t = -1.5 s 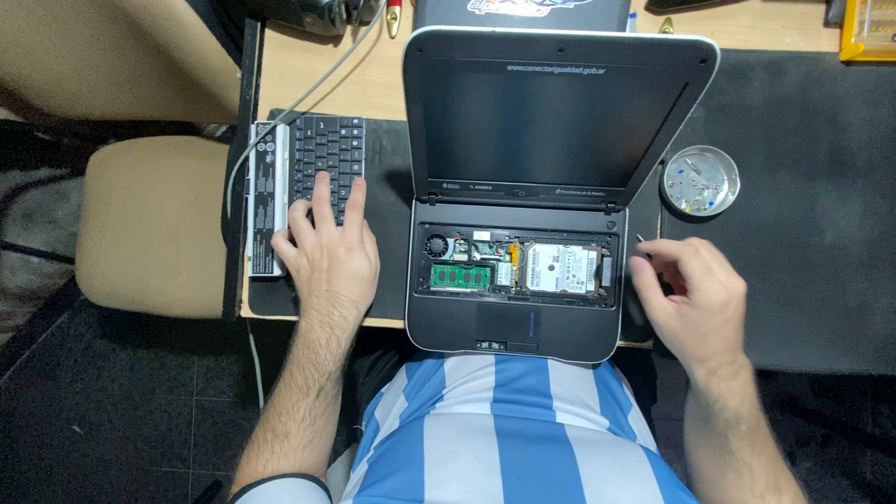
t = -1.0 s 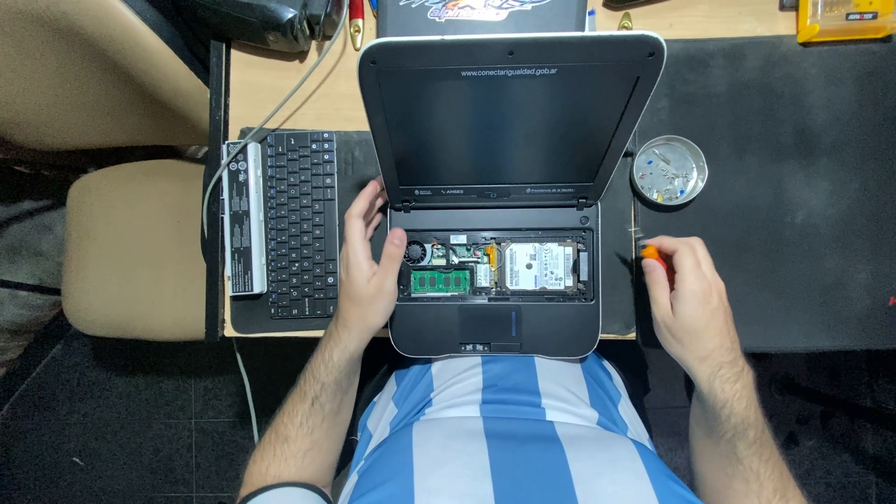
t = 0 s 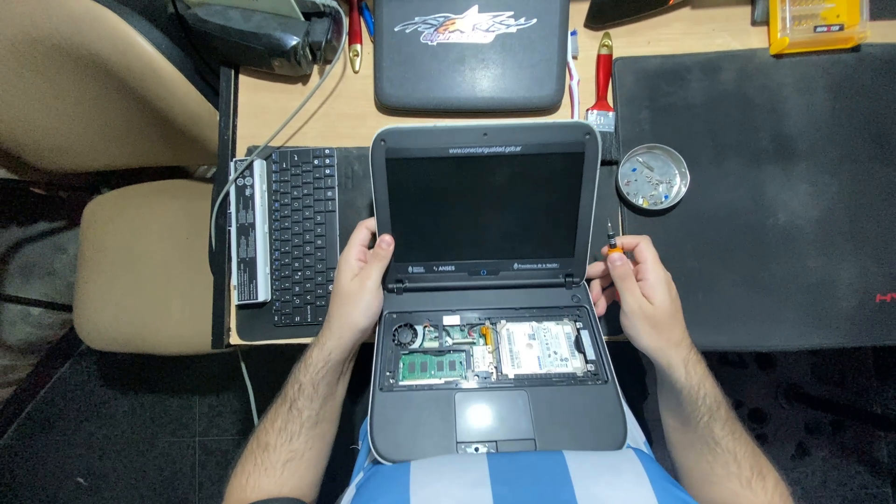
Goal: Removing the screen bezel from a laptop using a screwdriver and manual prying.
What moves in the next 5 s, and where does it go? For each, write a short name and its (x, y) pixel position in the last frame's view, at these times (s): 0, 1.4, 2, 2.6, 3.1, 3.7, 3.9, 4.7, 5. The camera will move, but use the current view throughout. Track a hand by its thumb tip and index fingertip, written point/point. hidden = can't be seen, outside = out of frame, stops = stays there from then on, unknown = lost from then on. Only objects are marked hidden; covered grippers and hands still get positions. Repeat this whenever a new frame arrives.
open netbook laptop: (487, 291) (498, 350) stops
orange-handled screwdriver: (615, 253) (618, 211) (627, 182) (619, 168) (620, 171) (607, 180) (607, 178) (606, 184) (624, 166)
black plastic screen bezel: (484, 207) (494, 274) stops
left hand: (383, 237)/(398, 222) (524, 221)/(529, 214) (520, 216)/(532, 207) (521, 218)/(534, 207) (520, 218)/(534, 207) (520, 217)/(532, 208) (521, 218)/(532, 208) (560, 220)/(535, 211) (557, 225)/(534, 215)
right hand: (618, 255)/(604, 252) (601, 206)/(605, 194) (604, 183)/(611, 176) (589, 171)/(608, 167) (588, 182)/(637, 142) (583, 186)/(612, 160) (584, 186)/(614, 159) (585, 191)/(609, 152) (588, 187)/(627, 138)

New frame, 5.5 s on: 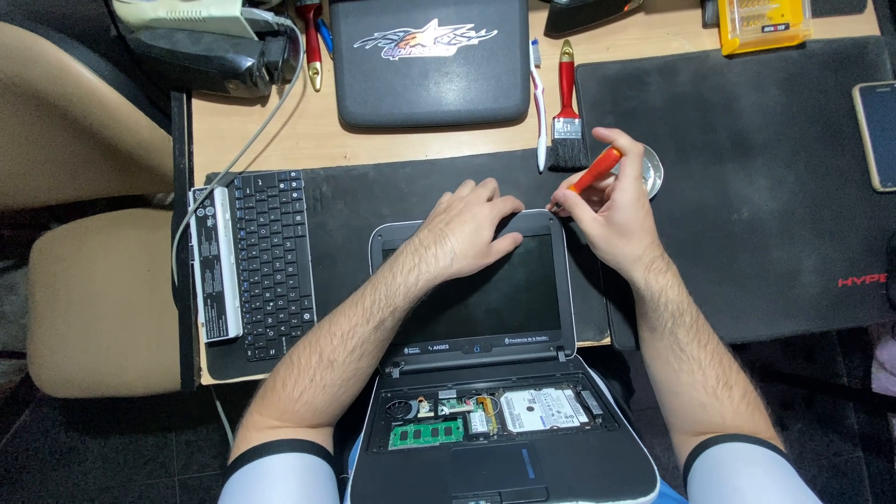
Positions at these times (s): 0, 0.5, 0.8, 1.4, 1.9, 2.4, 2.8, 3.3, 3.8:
open netbook laptop: (479, 361) (479, 362) (502, 366) stops
orange-handled screwdriver: (591, 174) (584, 170) (466, 177) (418, 177) (399, 213) (408, 195) (377, 195) (397, 151) (467, 166)
black plastic screen bezel: (472, 284) (472, 287) (498, 287) stops
left hand: (516, 236)/(517, 210) (379, 223)/(381, 229) (394, 237)/(405, 227) (393, 239)/(401, 232) (396, 237)/(400, 232) (394, 238)/(401, 230) (395, 248)/(399, 234) (399, 247)/(399, 229) (405, 224)/(401, 218)
right hand: (560, 194)/(597, 128) (554, 198)/(595, 123) (450, 212)/(449, 132) (414, 216)/(404, 154) (407, 225)/(387, 196) (407, 219)/(400, 176) (387, 214)/(345, 170) (393, 177)/(381, 114) (458, 179)/(464, 136)

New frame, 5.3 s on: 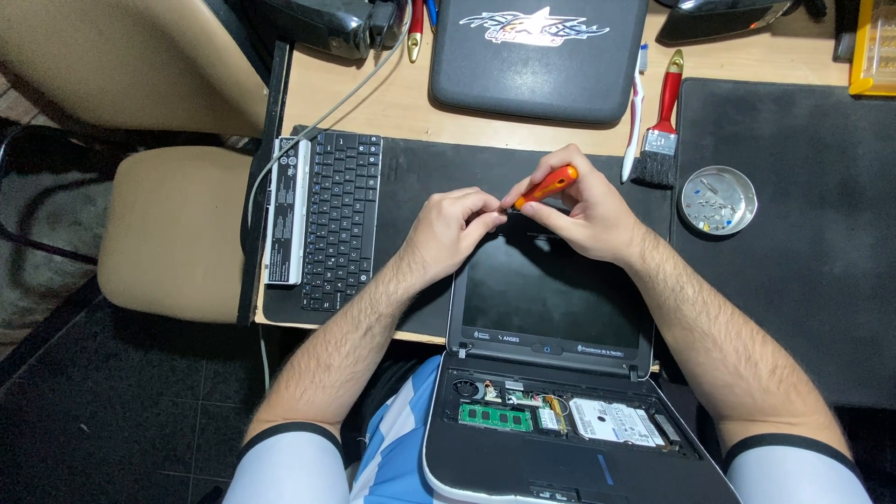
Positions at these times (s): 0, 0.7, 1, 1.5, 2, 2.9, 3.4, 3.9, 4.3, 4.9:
orange-handled screwdriver: (546, 188) (546, 164) (552, 165) (557, 167) (556, 168) (570, 162) (628, 179) (632, 177) (608, 194) (688, 163)
left hand: (499, 212)/(503, 216) (504, 224)/(475, 213) (512, 227)/(474, 213) (516, 229)/(475, 211) (516, 230)/(475, 212) (523, 241)/(488, 214) (536, 242)/(518, 215) (544, 241)/(531, 216) (548, 237)/(530, 215) (570, 254)/(538, 210)
right hand: (520, 209)/(531, 183) (527, 195)/(550, 121) (530, 195)/(552, 118) (537, 195)/(556, 123) (532, 197)/(553, 131) (543, 188)/(569, 128) (595, 204)/(633, 143) (599, 203)/(634, 142) (594, 214)/(608, 171) (644, 185)/(712, 111)

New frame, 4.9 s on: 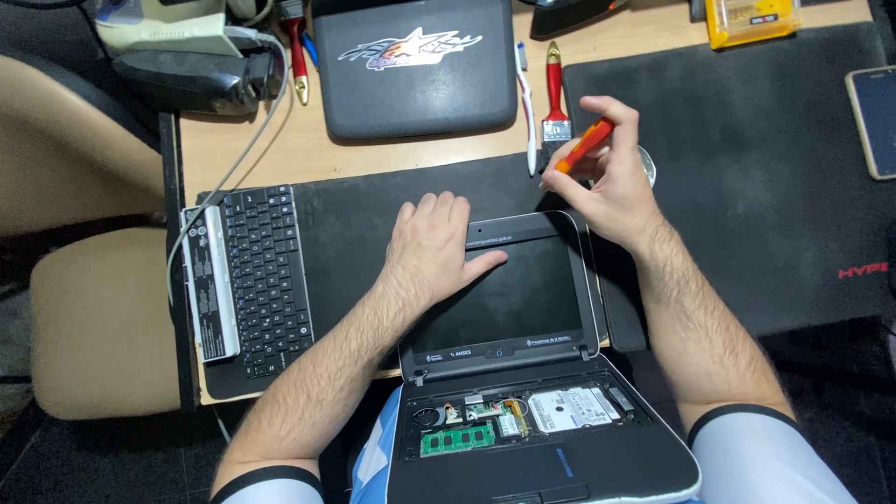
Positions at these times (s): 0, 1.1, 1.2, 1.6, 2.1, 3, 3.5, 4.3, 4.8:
orange-handled screwdriver: (580, 148) (657, 237) (654, 243) (646, 243) (559, 207) (610, 210) (615, 240) (616, 250) (610, 259)
left hand: (501, 256)/(461, 221) (580, 243)/(570, 213) (578, 240)/(561, 212) (512, 245)/(467, 219) (506, 249)/(445, 227) (429, 254)/(397, 247) (427, 253)/(390, 247) (412, 271)/(392, 278) (403, 312)/(389, 327)
right hand: (548, 176)/(586, 97) (618, 244)/(678, 204) (617, 247)/(670, 216) (621, 247)/(633, 213) (547, 232)/(566, 216) (579, 232)/(600, 224) (583, 263)/(597, 256) (585, 273)/(601, 265) (579, 280)/(609, 280)

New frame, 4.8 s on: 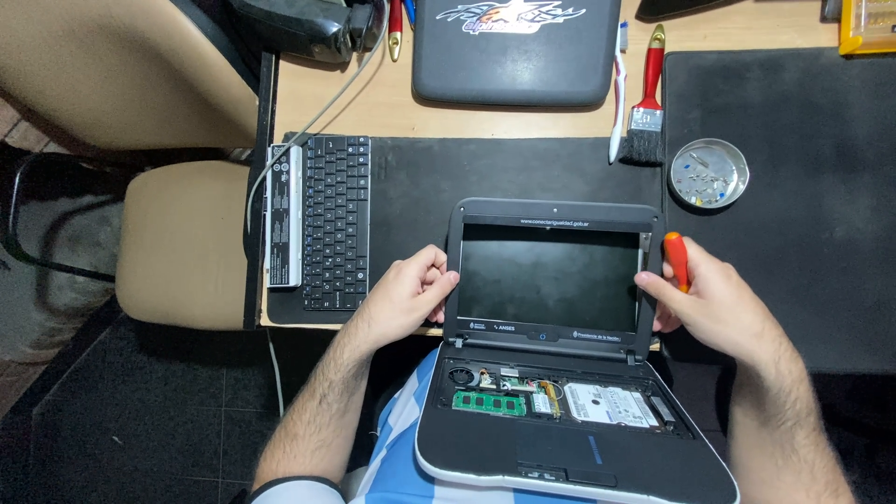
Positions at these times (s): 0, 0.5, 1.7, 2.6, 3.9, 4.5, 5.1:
orange-handled screwdriver: (678, 262) (681, 288) (542, 266) (528, 275) (703, 265) hidden hidden
black plastic screen bezel: (550, 276) (551, 274) (550, 269) (550, 271) (474, 173) (529, 167) (518, 127)
left hand: (455, 276)/(439, 287) (461, 333)/(445, 286) (459, 321)/(460, 279) (459, 326)/(458, 284) (418, 255)/(402, 224) (437, 235)/(428, 194) (429, 215)/(414, 165)
right hand: (639, 278)/(672, 284) (635, 321)/(679, 310) (522, 285)/(534, 237) (518, 285)/(512, 252) (684, 265)/(702, 220) (627, 229)/(637, 184) (605, 202)/(629, 143)

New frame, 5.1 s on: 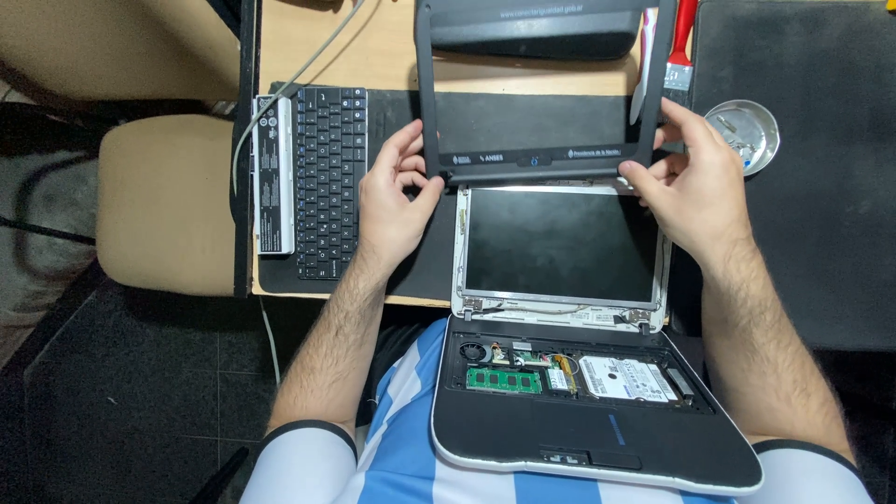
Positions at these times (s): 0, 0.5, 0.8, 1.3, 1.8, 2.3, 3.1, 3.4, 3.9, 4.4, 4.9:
open netbook laptop: (559, 326) (559, 326) (559, 326) (559, 326) (558, 324) (556, 323) (567, 261) (566, 258) (568, 259) (561, 258) (560, 256)
orange-handled screwdriver: hidden hidden hidden (726, 224) (735, 234) (737, 279) (763, 215) (761, 214) (762, 214) (805, 215) (843, 144)
black plastic screen bezel: (539, 81) (530, 58) stops
left hand: (434, 180)/(418, 123) (424, 158)/(419, 104) (434, 163)/(424, 111) (452, 234)/(456, 210) (466, 265)/(467, 206) (458, 266)/(459, 204) (467, 249)/(441, 144) (477, 242)/(441, 136) (474, 241)/(441, 130) (451, 188)/(470, 169) (461, 156)/(461, 120)
right hand: (628, 169)/(660, 103) (626, 143)/(641, 94) (656, 142)/(666, 111) (699, 240)/(741, 208) (714, 235)/(689, 226) (735, 265)/(704, 267) (767, 206)/(739, 214) (762, 204)/(731, 217) (760, 204)/(731, 217) (784, 207)/(771, 173) (813, 126)/(883, 115)

